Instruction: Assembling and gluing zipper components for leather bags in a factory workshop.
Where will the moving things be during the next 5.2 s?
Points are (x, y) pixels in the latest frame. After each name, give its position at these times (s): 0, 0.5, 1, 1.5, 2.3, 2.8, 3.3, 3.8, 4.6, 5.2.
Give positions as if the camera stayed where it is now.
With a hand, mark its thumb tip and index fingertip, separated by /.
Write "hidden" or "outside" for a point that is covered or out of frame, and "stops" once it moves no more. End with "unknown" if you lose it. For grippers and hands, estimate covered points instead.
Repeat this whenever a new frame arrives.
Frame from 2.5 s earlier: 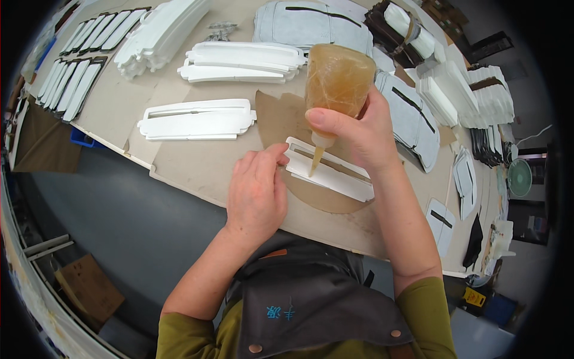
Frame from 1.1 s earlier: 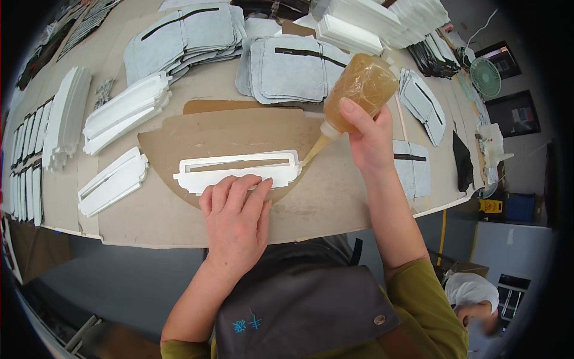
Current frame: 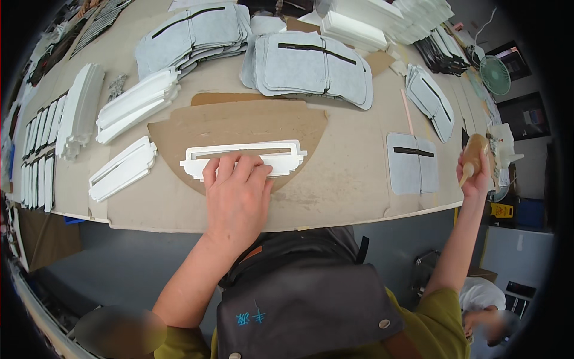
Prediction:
amber glue squeeze bottle: (473, 154) (457, 173) stops
white slotted reinforcement strip: (243, 154) (248, 155) (245, 155) (252, 154) (404, 132) (432, 173) (416, 156) (401, 148) stops
left hand: (266, 184)/(267, 171) (262, 173)/(262, 170) (263, 175)/(263, 173) (252, 162)/(251, 158) (360, 115)/(366, 106) (423, 172)/(427, 164) (399, 140)/(387, 141) (382, 137)/(373, 135) (380, 137)/(374, 135) (371, 140)/(373, 136)
right hand: (483, 152)/(470, 146) (455, 161)/(466, 148) (295, 204)/(288, 191) (288, 196)/(281, 170) (424, 164)/(436, 153) (434, 183)/(439, 176) (432, 154)/(432, 155) (421, 147)/(419, 148) stops

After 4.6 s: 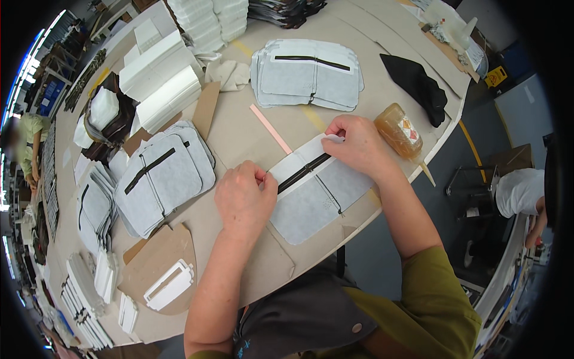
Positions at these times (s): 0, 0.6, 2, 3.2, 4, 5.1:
white slotted reinforcement strip: (301, 164) (299, 168) (307, 154) (311, 155) (315, 154) (299, 165)
left hand: (265, 177)/(258, 181) (250, 195)/(251, 189) (304, 182)/(311, 162) (303, 183)/(309, 160) (301, 172)/(314, 149) (324, 167)/(331, 148)
right hand: (327, 143)/(334, 137) (328, 140)/(335, 136) (327, 143)/(331, 139) (346, 142)/(344, 131) (345, 145)/(345, 137) (346, 151)/(342, 123)

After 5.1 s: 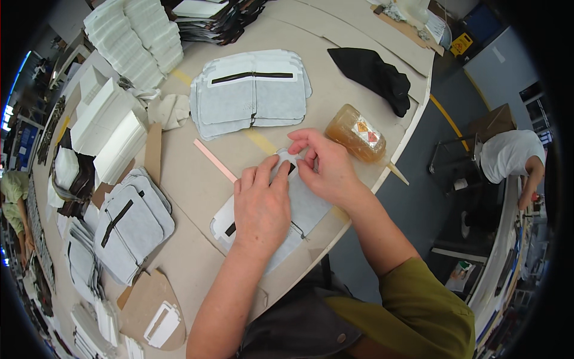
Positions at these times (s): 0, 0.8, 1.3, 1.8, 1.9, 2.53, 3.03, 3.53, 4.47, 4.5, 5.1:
left hand: (281, 187)/(285, 166) (229, 248)/(223, 240) (237, 248)/(228, 243) (236, 248)/(221, 245) (237, 248)/(218, 236) (236, 247)/(214, 226) (234, 249)/(219, 227) (231, 250)/(219, 228) (266, 230)/(262, 202) stops
right hand: (302, 165)/(292, 136) (269, 192)/(263, 187) (246, 218)/(238, 215) (247, 228)/(233, 219) (247, 228)/(233, 219) (235, 227)/(226, 225) (248, 224)/(233, 218) (259, 216)/(245, 207) (280, 195)/(268, 185) (280, 194)/(268, 185) (277, 189)/(267, 181)

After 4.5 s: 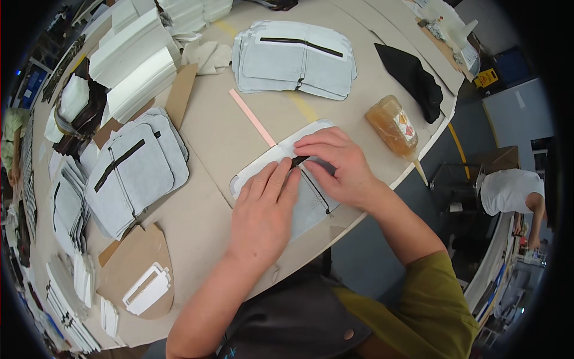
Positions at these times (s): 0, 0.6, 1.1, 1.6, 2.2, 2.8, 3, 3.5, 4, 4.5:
white slotted reinforcement strip: (283, 157) (283, 157) (284, 157) (280, 158) (281, 158) (281, 157) (287, 155) (287, 148) stops
left hand: (289, 200)/(293, 171) (290, 199)/(294, 171) (293, 199)/(295, 171) (292, 198)/(295, 168) (292, 201)/(294, 169) (287, 208)/(288, 173) (290, 210)/(294, 170) (294, 176)/(301, 156) stops
right hand: (310, 166)/(302, 153) (308, 161)/(302, 150) (306, 155)/(295, 149) (289, 151)/(285, 147) (292, 154)/(289, 150) (298, 146)/(296, 142) (317, 136)/(316, 131) (334, 147)/(326, 125) (338, 142)/(327, 122) (342, 145)/(331, 132)

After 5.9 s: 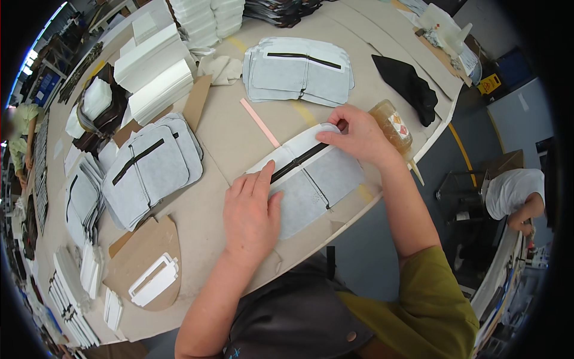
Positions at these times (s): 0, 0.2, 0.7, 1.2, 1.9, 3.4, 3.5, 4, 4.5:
white slotted reinforcement strip: (291, 156) (294, 155) (266, 206) (251, 217) (257, 214) stops
gray bag panel with zipper slot: (307, 178) (308, 179) (269, 232) (261, 242) (262, 239) stops
left hand: (274, 197)/(269, 164) (265, 178)/(256, 146) (217, 219)/(214, 201) (259, 252)/(256, 230) (259, 258)/(252, 234) (252, 270)/(240, 246) (247, 267)/(233, 244) (248, 265)/(225, 245) (246, 263)/(221, 246)
right hand: (320, 138)/(331, 128) (329, 143)/(336, 138) (316, 197)/(311, 184) (260, 215)/(257, 211) (289, 223)/(285, 222) (288, 222)/(290, 224) (288, 222)/(290, 224) (284, 211)/(287, 198) (280, 214)/(274, 195)

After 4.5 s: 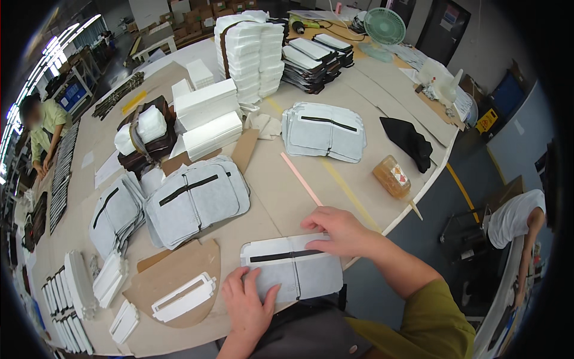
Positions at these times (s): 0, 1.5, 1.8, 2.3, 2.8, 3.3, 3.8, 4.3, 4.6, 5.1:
white slotted reinforcement strip: (290, 250) (333, 119) stops
gray bag panel with zipper slot: (293, 267) (328, 132) stops
gray bag panel with zipper slot: (193, 202) (192, 199) (210, 190) (325, 216) (325, 214) (328, 212) (327, 214) stops
left hand: (276, 289)/(256, 271) (231, 219)/(212, 195) (203, 220)/(191, 195) (289, 250)/(300, 232) (308, 236)/(304, 211) (325, 235)/(315, 204) (323, 240)/(313, 208) (321, 243)/(306, 211) (317, 243)/(304, 214) (304, 247)/(295, 223)
right hand: (309, 245)/(306, 229) (220, 194)/(226, 183) (240, 172)/(237, 157) (355, 202)/(353, 190) (343, 196)/(343, 181) (346, 188)/(352, 180) (341, 194)/(339, 184) (327, 216)/(316, 204) (329, 215)/(322, 199) (341, 197)/(338, 186)

